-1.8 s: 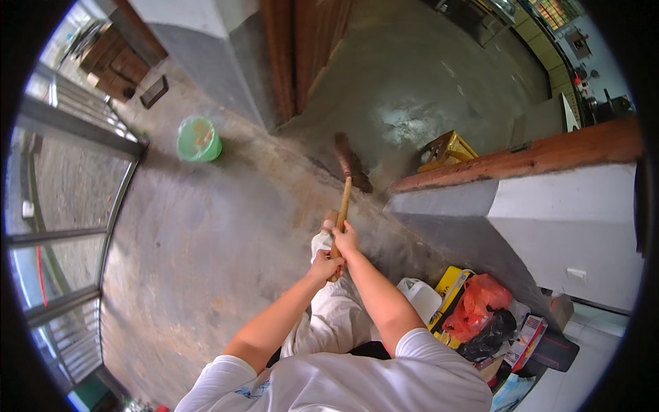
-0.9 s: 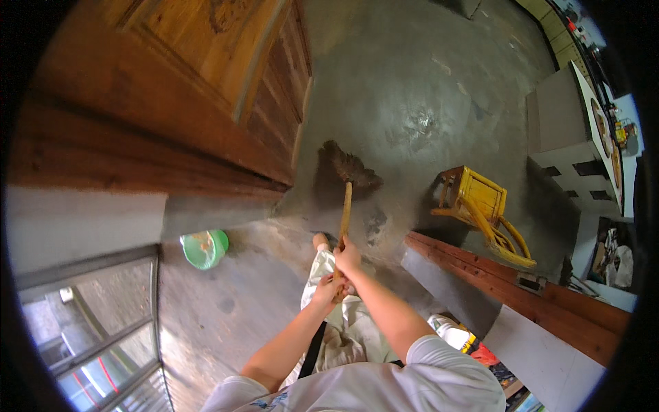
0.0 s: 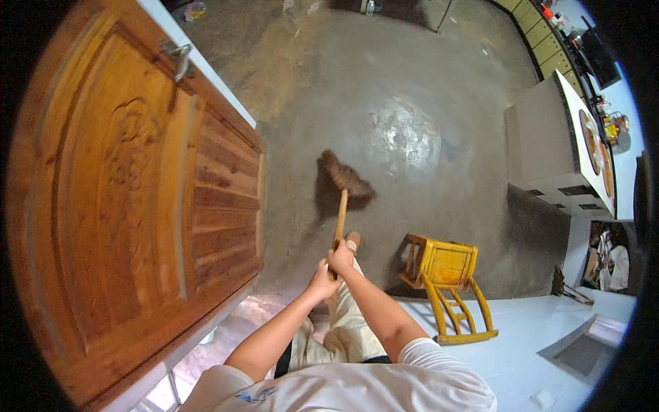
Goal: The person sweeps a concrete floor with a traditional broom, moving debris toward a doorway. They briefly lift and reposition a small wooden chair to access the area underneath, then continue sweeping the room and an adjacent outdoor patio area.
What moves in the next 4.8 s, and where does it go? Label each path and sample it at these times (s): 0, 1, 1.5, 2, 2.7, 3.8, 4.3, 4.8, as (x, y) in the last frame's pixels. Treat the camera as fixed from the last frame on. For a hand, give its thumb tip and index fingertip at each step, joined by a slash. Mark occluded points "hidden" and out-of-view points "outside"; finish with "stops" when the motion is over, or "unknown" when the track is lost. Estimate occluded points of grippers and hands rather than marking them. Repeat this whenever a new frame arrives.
wooden-handled broom with brown bristles: (344, 200) (399, 122) (344, 89) (338, 63) (312, 32) (255, 15) outside (236, 4)
left hand: (339, 278)/(327, 257) (381, 177)/(377, 160) (336, 142)/(327, 128) (343, 94)/(334, 91) (330, 51)/(320, 52) (280, 8)/(268, 13) (273, 6)/(265, 7) (251, 10)/(245, 12)
right hand: (330, 250)/(339, 239) (383, 156)/(391, 154) (332, 127)/(341, 126) (333, 92)/(339, 94) (318, 51)/(322, 53) (272, 24)/(274, 25) (268, 10)/(271, 10) (247, 15)/(250, 16)

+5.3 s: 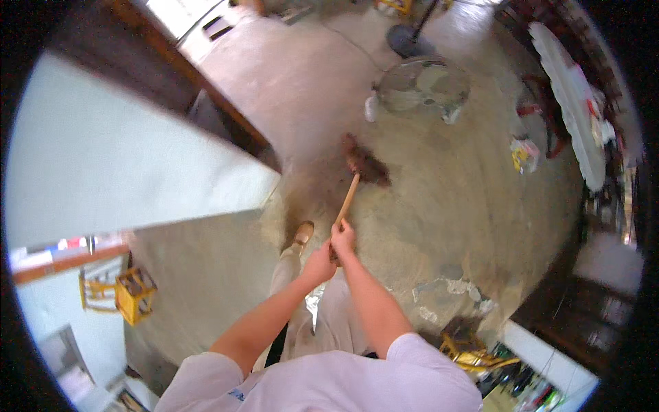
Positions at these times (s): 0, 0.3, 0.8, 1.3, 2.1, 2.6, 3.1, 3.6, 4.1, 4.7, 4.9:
wooden-handled broom with brown bristles: (354, 183) (330, 190) (293, 245) (261, 322) (248, 362) (265, 354) (219, 366) (228, 349) (215, 383) outside (266, 404)
left hand: (333, 260)/(332, 242) (336, 257)/(330, 245) (318, 316)/(308, 302) (298, 368)/(287, 359) (284, 396)/(277, 392) (278, 382)/(276, 378) (244, 391)/(240, 387) (242, 383)/(242, 378) (233, 399)/(238, 392) (264, 396)/(270, 394) (262, 386)/(269, 385)
right hand: (334, 224)/(340, 219) (329, 223)/(333, 218) (316, 272)/(317, 256) (292, 335)/(289, 321) (279, 367)/(277, 357) (280, 355)/(285, 349) (243, 374)/(244, 369) (249, 356)/(255, 348) (236, 388)/(232, 383) (262, 410)/(258, 406) (254, 400)/(254, 396)

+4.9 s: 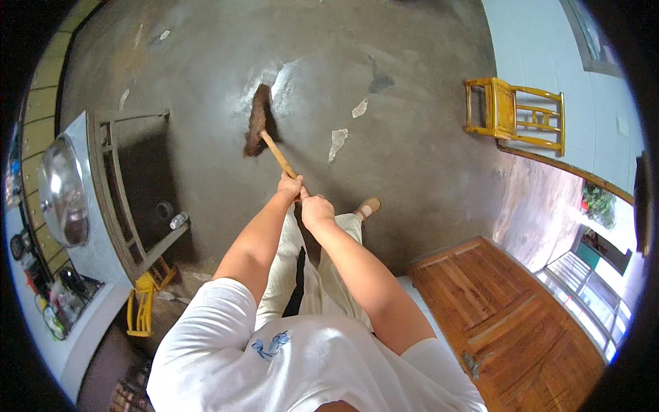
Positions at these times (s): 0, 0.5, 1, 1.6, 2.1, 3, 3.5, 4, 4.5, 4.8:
wooden-handled broom with brown bristles: (271, 144) (366, 156) (357, 182) (378, 185) (433, 199) (478, 204) (438, 191) (478, 204) (485, 208) (512, 212)
left hand: (300, 177)/(289, 174) (394, 199)/(372, 189) (389, 216)/(384, 215) (407, 232)/(382, 220) (455, 241)/(436, 231) (472, 248)/(462, 229) (442, 224)/(435, 222) (479, 240)/(473, 237) (487, 234)/(481, 234) (510, 241)/(500, 236)
right hand: (307, 199)/(307, 188) (408, 230)/(402, 211) (400, 234)/(396, 224) (418, 260)/(415, 245) (456, 259)/(456, 246) (475, 262)/(478, 252) (453, 247)/(454, 232) (483, 259)/(483, 247) (496, 250)/(495, 242) (514, 258)/(516, 247)

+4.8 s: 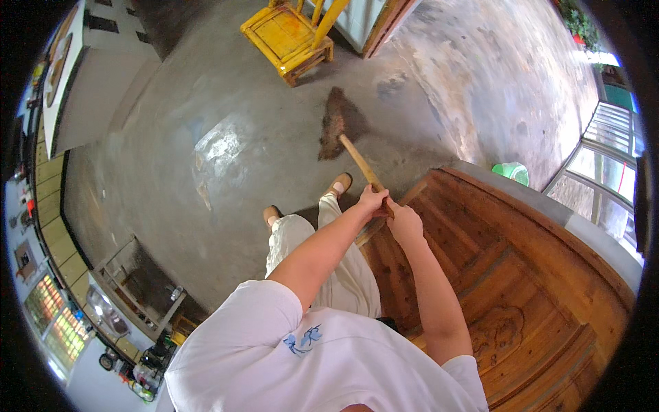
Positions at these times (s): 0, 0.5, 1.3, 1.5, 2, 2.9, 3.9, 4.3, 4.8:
wooden-handled broom with brown bristles: (350, 148) (335, 164) (385, 119) (405, 122) (278, 149) (170, 129) (148, 70) (160, 54) outside
left hand: (387, 190)/(376, 186) (372, 201)/(367, 200) (408, 169)/(394, 160) (417, 176)/(403, 166) (327, 186)/(312, 181) (214, 149)/(212, 147) (181, 78)/(179, 85) (181, 67)/(180, 74) (197, 18)/(198, 18)
right hand: (390, 220)/(387, 199) (383, 227)/(377, 209) (412, 191)/(413, 174) (414, 198)/(419, 180) (329, 213)/(324, 192) (202, 167)/(197, 150) (164, 86)/(169, 78) (164, 74)/(169, 65) (180, 23)/(190, 20)

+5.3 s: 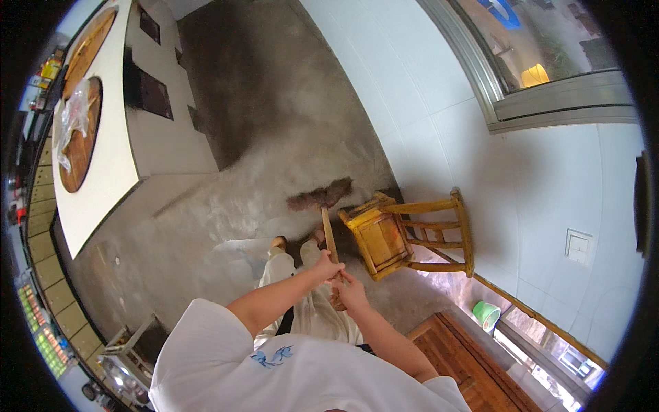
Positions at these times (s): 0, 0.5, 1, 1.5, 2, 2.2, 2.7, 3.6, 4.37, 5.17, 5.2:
wooden-handled broom with brown bristles: (326, 220) (288, 121) (267, 120) (240, 63) (290, 60) (281, 28) (261, 4) (286, 47) (280, 119) (317, 176) (315, 177)
left hand: (344, 265)/(331, 255) (310, 177)/(295, 167) (294, 172)/(282, 167) (264, 99)/(253, 97) (312, 104)/(301, 104) (298, 66)/(287, 67) (275, 30)/(267, 29) (303, 87)/(295, 82) (303, 175)/(293, 165) (331, 214)/(329, 208) (331, 215)/(326, 208)
right hand: (333, 279)/(340, 271) (301, 199)/(309, 180) (279, 188)/(289, 168) (255, 106)/(258, 99) (300, 102)/(307, 94) (287, 68)/(295, 60) (268, 27)/(272, 21) (294, 93)/(300, 86) (286, 190)/(295, 178) (317, 238)/(325, 229) (317, 238)/(324, 229)

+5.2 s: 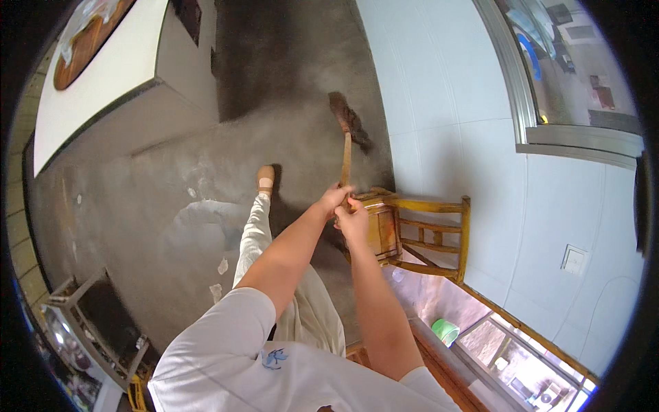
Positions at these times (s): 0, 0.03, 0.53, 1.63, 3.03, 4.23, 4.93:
wooden-handled broom with brown bristles: (348, 144) (346, 145) (300, 168) (305, 16) (270, 19) (264, 141) (250, 155)
left hand: (350, 189)/(344, 184) (349, 190)/(341, 183) (301, 237)/(288, 220) (312, 67)/(303, 59) (318, 41)/(300, 43) (339, 133)/(320, 146) (307, 145)/(294, 160)
right hand: (337, 208)/(344, 201) (335, 208)/(342, 202) (307, 217)/(316, 212) (303, 63)/(315, 51) (293, 43)/(291, 37) (310, 148)/(302, 141) (290, 162)/(282, 148)

